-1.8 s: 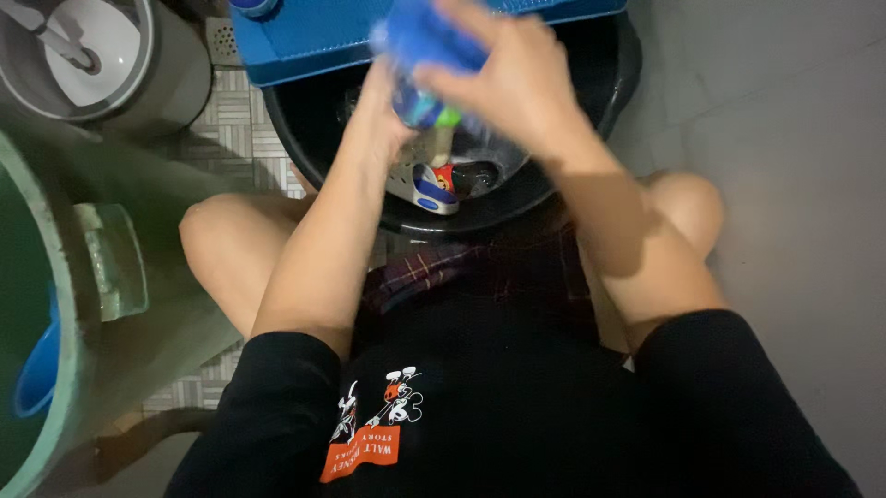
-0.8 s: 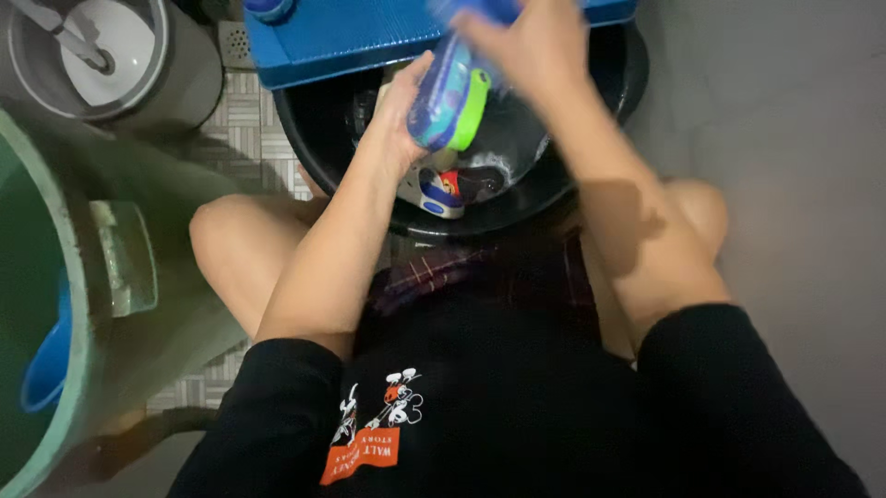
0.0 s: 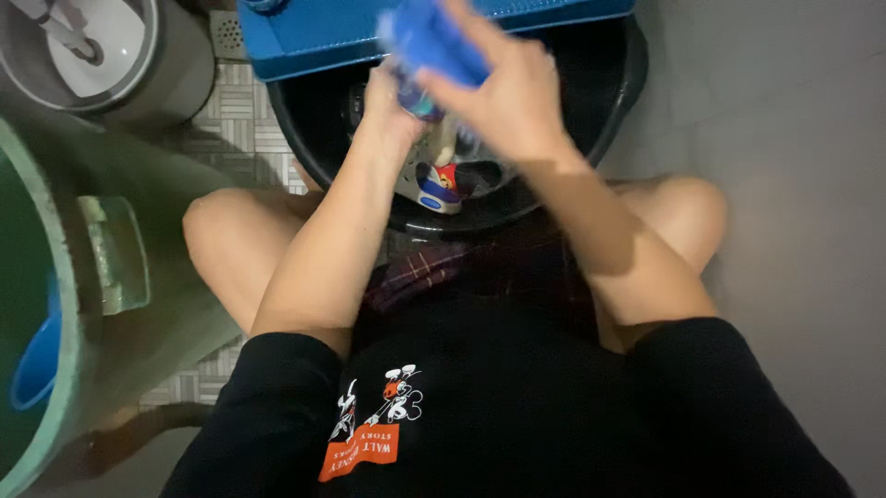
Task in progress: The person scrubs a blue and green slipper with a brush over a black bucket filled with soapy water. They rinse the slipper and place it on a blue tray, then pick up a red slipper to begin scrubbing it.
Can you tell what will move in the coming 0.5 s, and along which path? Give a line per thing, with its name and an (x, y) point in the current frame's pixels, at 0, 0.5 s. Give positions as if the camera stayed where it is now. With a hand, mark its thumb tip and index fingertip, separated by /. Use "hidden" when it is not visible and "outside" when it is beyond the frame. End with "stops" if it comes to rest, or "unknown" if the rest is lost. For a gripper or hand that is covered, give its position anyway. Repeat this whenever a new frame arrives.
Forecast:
blue and green slipper: (422, 89) (449, 82)
blue scrub brush: (435, 44) (452, 14)
left hand: (400, 45)/(431, 40) (410, 61)/(439, 50)
right hand: (430, 85)/(448, 8) (437, 35)/outside

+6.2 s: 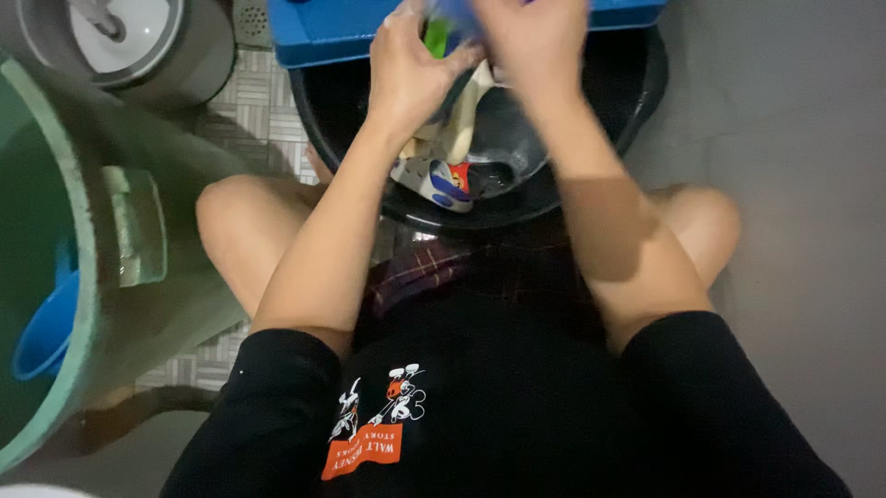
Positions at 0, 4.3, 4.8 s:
blue and green slipper: (443, 30) (447, 48) (457, 61)
left hand: (468, 54)/(438, 32) (442, 10)/outside (444, 5)/outside

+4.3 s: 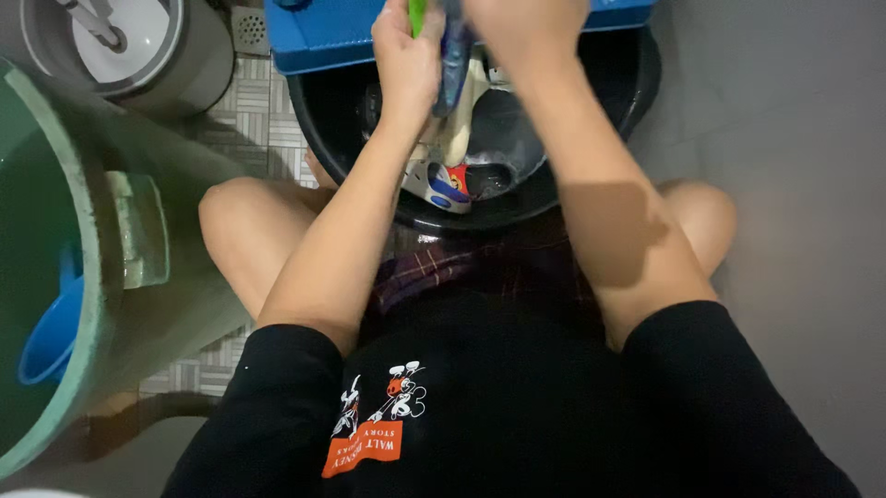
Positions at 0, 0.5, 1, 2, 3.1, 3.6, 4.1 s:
blue and green slipper: (446, 48) (456, 61) (461, 62) (480, 18) (497, 45) (491, 58) (467, 73)
blue scrub brush: hidden hidden outside outside outside outside (470, 5)
left hand: (441, 10)/outside (443, 6)/outside (449, 14)/outside (467, 10)/outside (507, 99)/(466, 31) (498, 107)/(472, 37) (497, 83)/(467, 45)

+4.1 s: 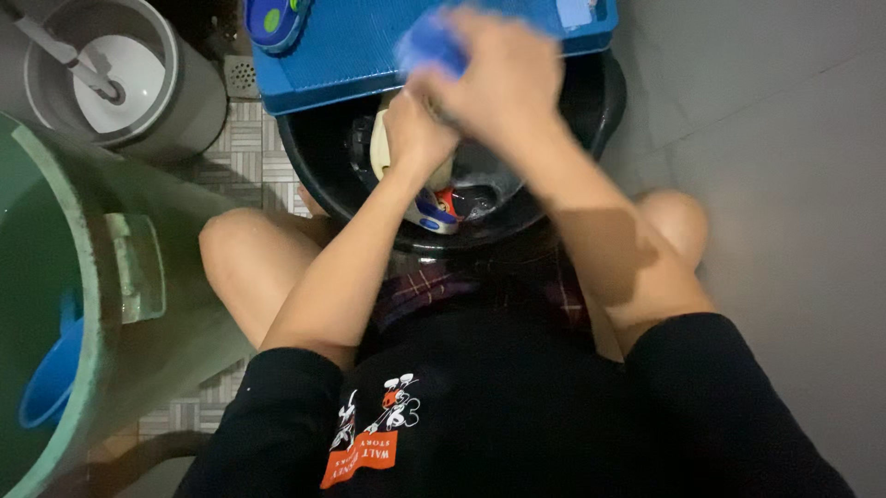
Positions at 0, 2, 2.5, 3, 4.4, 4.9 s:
blue and green slipper: (440, 105) (448, 45) (473, 64) (492, 67) (472, 59) (452, 61)
blue scrub brush: (435, 47) hidden hidden (542, 45) (536, 68) (521, 64)
left hand: (469, 113)/(438, 81) (463, 94)/(435, 35) (474, 123)/(444, 24) (498, 121)/(490, 50) (462, 100)/(443, 22) (446, 90)/(428, 15)

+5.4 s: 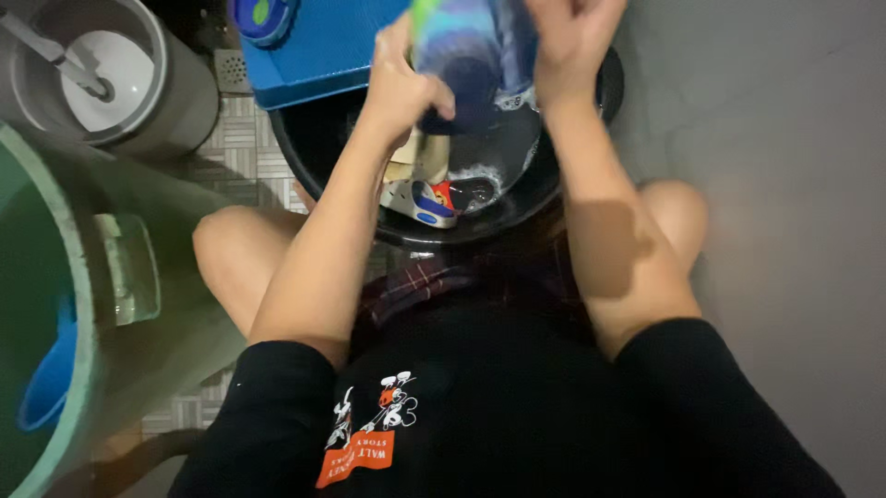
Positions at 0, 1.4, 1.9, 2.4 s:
blue and green slipper: (455, 58) (468, 59) (458, 78) (436, 62)
blue scrub brush: (516, 41) hidden (478, 30) (491, 39)
left hand: (449, 95)/(428, 7) (419, 11)/(462, 5) (427, 28)/(448, 23) (399, 31)/(446, 38)

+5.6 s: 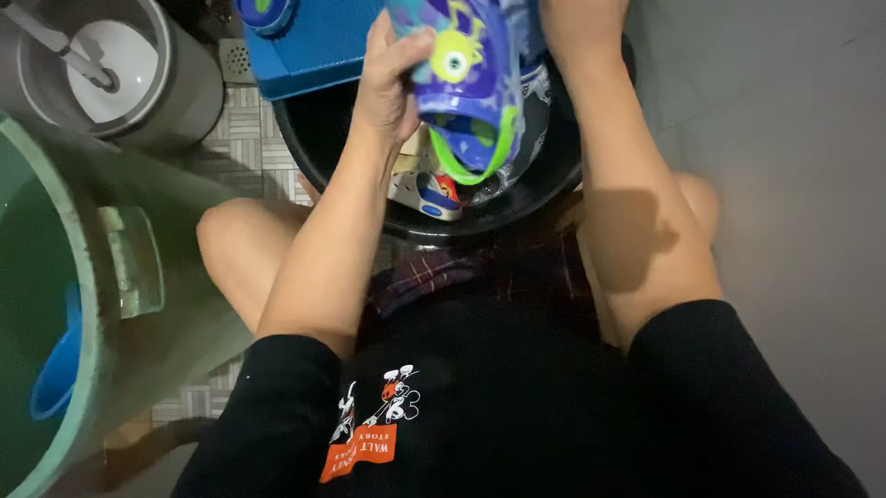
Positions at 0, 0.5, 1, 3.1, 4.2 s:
blue and green slipper: (464, 76) (459, 73) (454, 102) (442, 130) (453, 71)
blue scrub brush: hidden (513, 32) hidden (430, 43) (522, 41)
left hand: (419, 41)/(427, 1) (388, 9)/(416, 4) (448, 71)/(453, 24) (451, 67)/(432, 25) (446, 102)/(452, 38)

